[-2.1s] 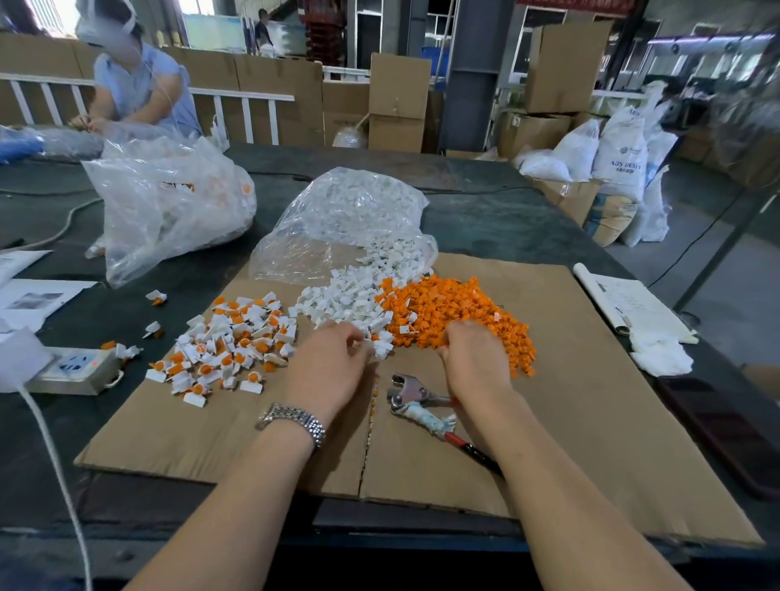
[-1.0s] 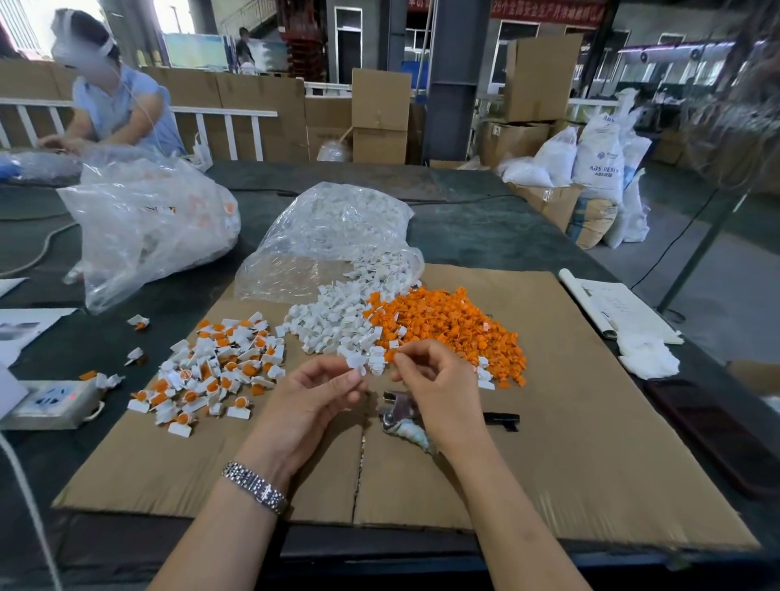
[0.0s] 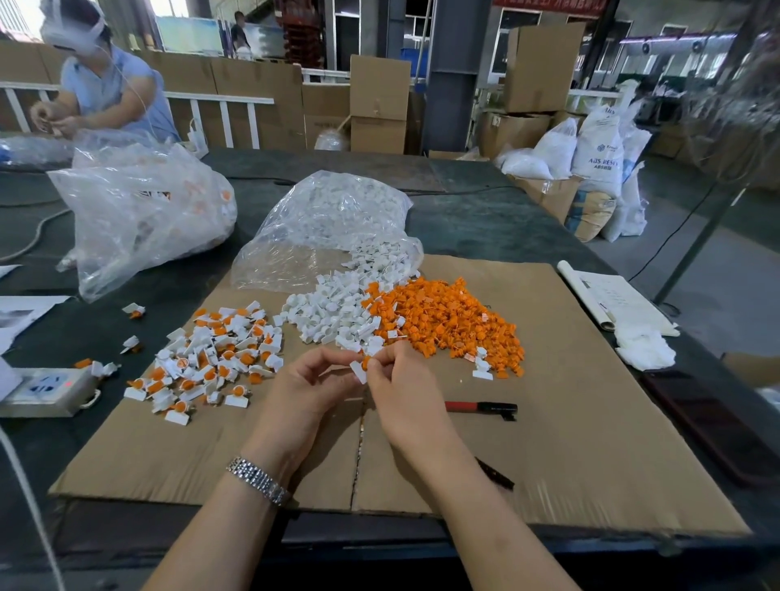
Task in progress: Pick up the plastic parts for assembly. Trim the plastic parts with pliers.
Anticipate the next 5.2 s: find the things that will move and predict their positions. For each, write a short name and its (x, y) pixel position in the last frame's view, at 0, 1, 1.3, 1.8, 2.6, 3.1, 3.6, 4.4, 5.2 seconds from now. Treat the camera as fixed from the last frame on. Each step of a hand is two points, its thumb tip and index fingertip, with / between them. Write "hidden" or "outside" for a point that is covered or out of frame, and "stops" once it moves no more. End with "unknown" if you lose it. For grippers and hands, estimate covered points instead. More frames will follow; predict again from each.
pliers with taped red and black handles: (461, 408) (461, 408) (461, 408) (461, 408) (461, 408) (422, 407) (410, 371) (396, 372) (420, 420)
small white plastic clip: (358, 370) (364, 377) (360, 374) (361, 373) (362, 375) (351, 357) (359, 341) (362, 357) hidden
small orange plastic cap: (366, 363) (371, 376) (369, 376) hidden hidden (355, 355) (364, 337) (365, 350) hidden
left hand: (362, 379)/(363, 361) (363, 376)/(368, 371) (364, 382)/(367, 377) (366, 380)/(366, 373) (369, 382)/(366, 380) (353, 362)/(352, 357) (362, 341)/(356, 337) (360, 353)/(360, 356) (341, 340)/(342, 337)
right hand: (370, 355)/(370, 358) (372, 381)/(368, 368) (370, 383)/(365, 363) (373, 375)/(366, 361) (370, 386)/(367, 365) (417, 415)/(422, 401) (388, 377)/(399, 397) (365, 364)/(391, 399) (414, 351)/(434, 341)

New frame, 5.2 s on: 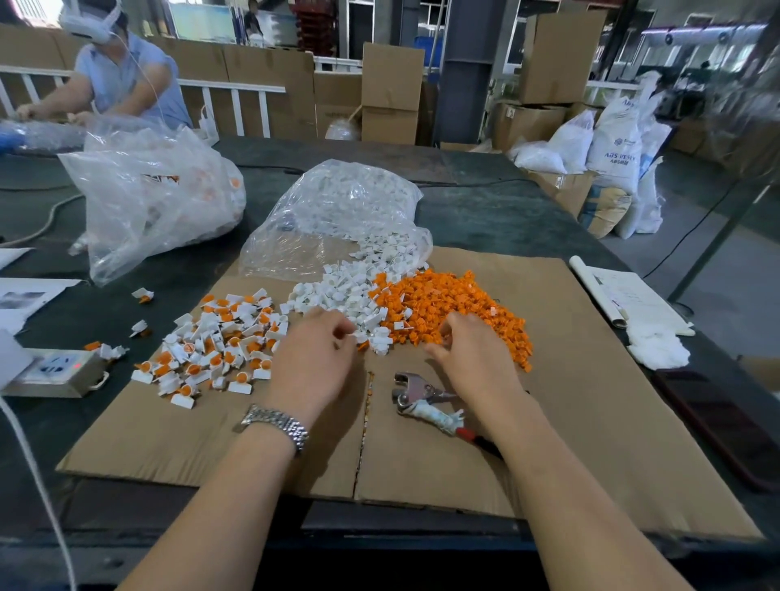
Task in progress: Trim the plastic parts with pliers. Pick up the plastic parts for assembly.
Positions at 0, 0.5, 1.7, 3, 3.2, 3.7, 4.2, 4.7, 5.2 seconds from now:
pliers with taped red and black handles: (436, 412) (436, 412) (436, 412) (436, 412) (436, 412) (436, 412) (436, 412) (436, 412) (420, 396)
small white plastic clip: hidden (353, 335) (375, 350) (367, 354) (363, 352) (359, 352) (367, 352) (361, 358) (358, 356)
small orange plastic cap: hidden hidden (387, 348) (375, 355) (371, 352) (370, 352) (378, 354) (369, 360) (366, 359)
left hand: (348, 329)/(349, 326) (360, 336)/(358, 325) (378, 362)/(373, 353) (369, 367)/(366, 351) (368, 365)/(366, 345) (359, 366)/(361, 343) (364, 354)/(374, 347) (361, 363)/(365, 359) (361, 362)/(364, 359)
right hand: (421, 342)/(442, 332) (438, 347)/(428, 346) (394, 340)/(394, 340) (379, 348)/(375, 347) (374, 354)/(370, 337) (368, 360)/(367, 343) (371, 365)/(376, 346) (367, 367)/(364, 349) (391, 394)/(404, 352)

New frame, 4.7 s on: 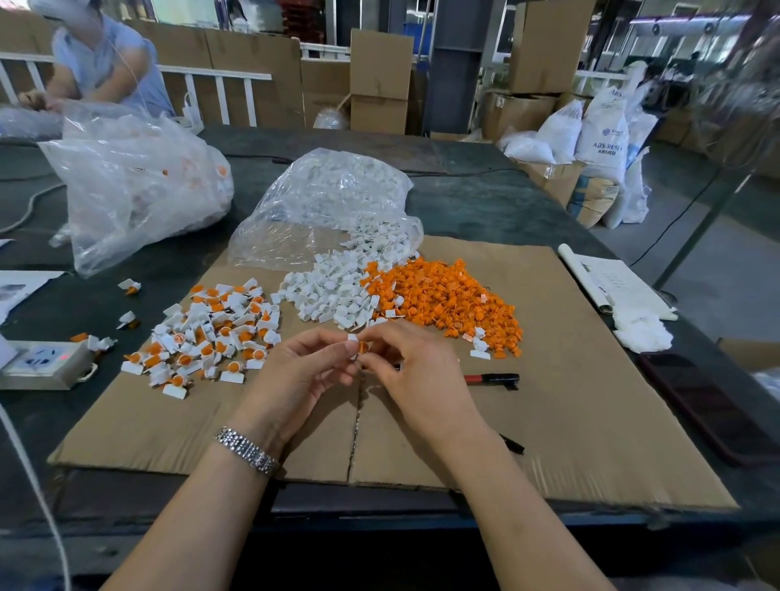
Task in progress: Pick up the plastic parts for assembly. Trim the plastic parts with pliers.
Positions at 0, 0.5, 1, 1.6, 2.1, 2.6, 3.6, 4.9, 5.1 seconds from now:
pliers with taped red and black handles: (473, 380) (414, 380) (431, 338) (386, 340) (385, 335) (405, 330) (431, 382) stops
small white plastic clip: (353, 345) (351, 343) (341, 318) (344, 308) (350, 310) (355, 313) (358, 322) hidden hidden
small orange plastic cap: (362, 347) (358, 345) (346, 318) (349, 307) (356, 310) (359, 310) (367, 323) hidden hidden
left hand: (354, 350)/(358, 346) (354, 349)/(357, 346) (344, 322)/(344, 318) (346, 311)/(340, 310) (349, 313)/(348, 314) (345, 309)/(348, 309) (359, 321)/(362, 319) (367, 347)/(368, 329) (373, 328)/(369, 309)
right hand: (360, 354)/(357, 336) (384, 380)/(396, 339) (418, 351)/(431, 363) (365, 346)/(368, 361) (360, 337)/(374, 359) (383, 325)/(399, 355) (368, 330)/(368, 312) (411, 327)/(414, 317) (423, 329)/(415, 323)

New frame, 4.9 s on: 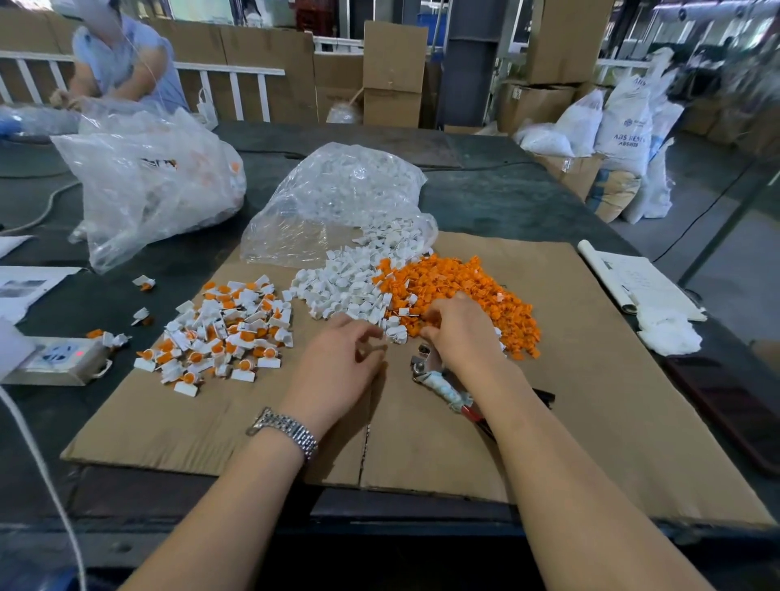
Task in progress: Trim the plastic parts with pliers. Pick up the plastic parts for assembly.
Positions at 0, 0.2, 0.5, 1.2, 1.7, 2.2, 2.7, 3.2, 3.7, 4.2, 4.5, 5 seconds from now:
small white plastic clip: hidden hidden hidden hidden hidden hidden hidden (371, 342) (379, 333) (376, 342) (380, 327) (386, 331)
left hand: (380, 347)/(381, 327) (386, 327)/(381, 308) (379, 326)/(377, 324) (370, 334)/(370, 332) (365, 333)/(373, 327) (367, 336)/(369, 315) (361, 328)/(365, 326) (374, 345)/(372, 339) (377, 335)/(383, 326) (387, 350)/(387, 328) (380, 335)/(380, 296) (388, 344)/(392, 317)
right hand: (425, 326)/(428, 315) (437, 328)/(429, 322) (441, 323)/(440, 317) (427, 319)/(424, 311) (410, 319)/(410, 317) (415, 322)/(415, 321) (408, 322)/(408, 322) (415, 323)/(415, 324) (386, 326)/(388, 329) (380, 325)/(384, 331) (388, 317)/(391, 324) (396, 342)/(392, 316)

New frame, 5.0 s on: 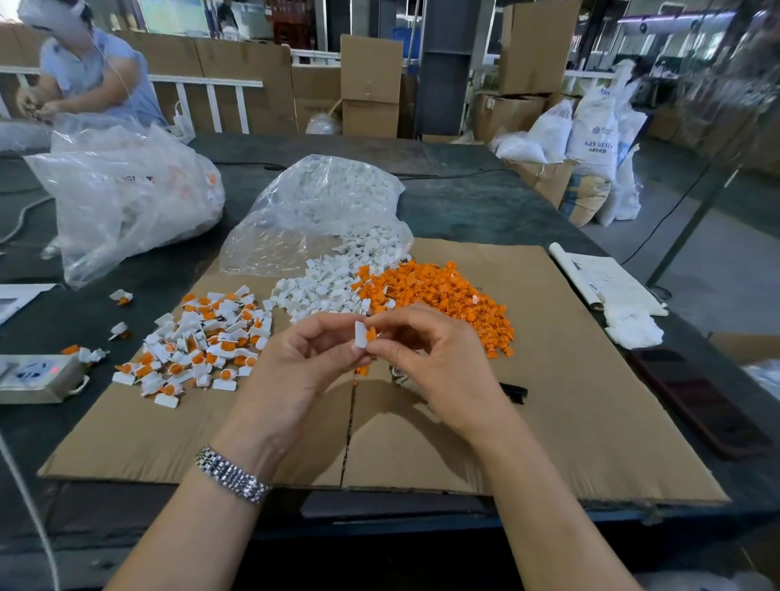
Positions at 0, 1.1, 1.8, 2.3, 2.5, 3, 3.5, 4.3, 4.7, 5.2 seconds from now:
pliers with taped red and black handles: (407, 381) (407, 381) (407, 381) (429, 366) (406, 356) (378, 351) (368, 352) (472, 386) stops
small white plastic clip: (361, 334) (355, 340) (355, 340) (343, 335) (334, 321) (332, 317) (331, 326) (348, 339) (345, 344) (334, 345)
small orange plastic cap: (370, 334) (364, 341) (365, 342) (350, 333) (342, 319) (337, 316) (338, 324) (356, 335) (354, 340) (342, 341)
left hand: (362, 346)/(366, 321) (356, 342)/(358, 336) (359, 344)/(359, 338) (346, 335)/(345, 327) (339, 319)/(334, 312) (330, 318)/(328, 315) (332, 328)/(335, 325) (346, 328)/(352, 331) (343, 333)/(350, 335) (331, 332)/(335, 330)
right hand: (370, 344)/(366, 319) (366, 351)/(361, 326) (366, 360)/(362, 326) (421, 375)/(431, 377) (401, 376)/(412, 387) (359, 362)/(357, 372) (339, 349)/(366, 380) (363, 348)/(365, 312) (355, 348)/(354, 327) (396, 337)/(392, 321)

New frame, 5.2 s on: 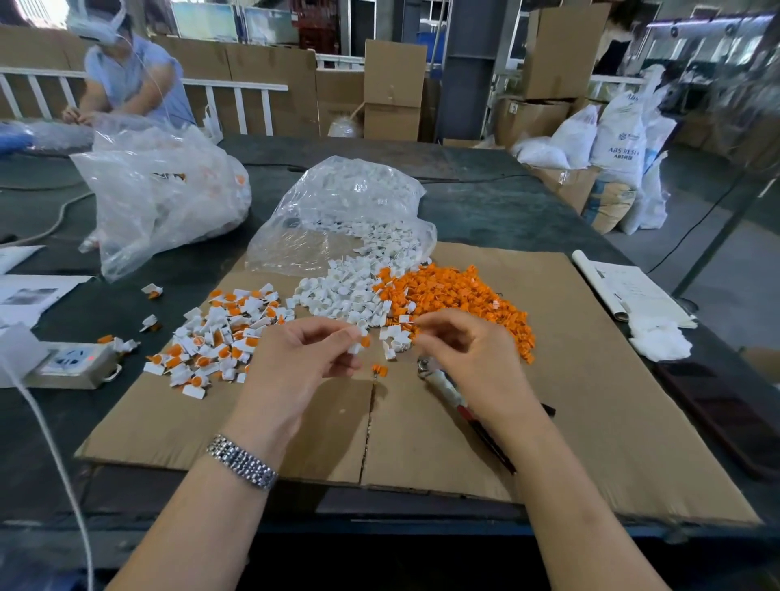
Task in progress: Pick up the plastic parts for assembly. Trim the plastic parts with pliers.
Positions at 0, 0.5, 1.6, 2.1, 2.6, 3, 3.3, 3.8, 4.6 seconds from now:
pliers with taped red and black handles: (453, 392) (453, 392) (453, 392) (453, 392) (453, 392) (453, 392) (453, 392) (455, 389) (401, 352)
small white plastic clip: hidden hidden (381, 341) (376, 340) (377, 347) (375, 346) (374, 343) (370, 339) (357, 321)
small orange plastic cap: (379, 370) hidden (389, 338) (383, 335) (385, 345) (385, 347) (384, 349) (376, 333) (361, 318)
left hand: (355, 332)/(359, 330) (351, 322)/(372, 310) (376, 339)/(374, 348) (370, 335)/(371, 344) (376, 343)/(377, 352) (375, 343)/(374, 354) (386, 349)/(380, 350) (372, 338)/(367, 337) (360, 320)/(359, 325)
right hand: (418, 339)/(414, 323) (373, 358)/(375, 355) (393, 330)/(388, 326) (383, 339)/(383, 314) (385, 355)/(379, 336) (380, 360)/(382, 343) (379, 361)/(382, 342) (447, 401)/(475, 392) (382, 361)/(386, 378)

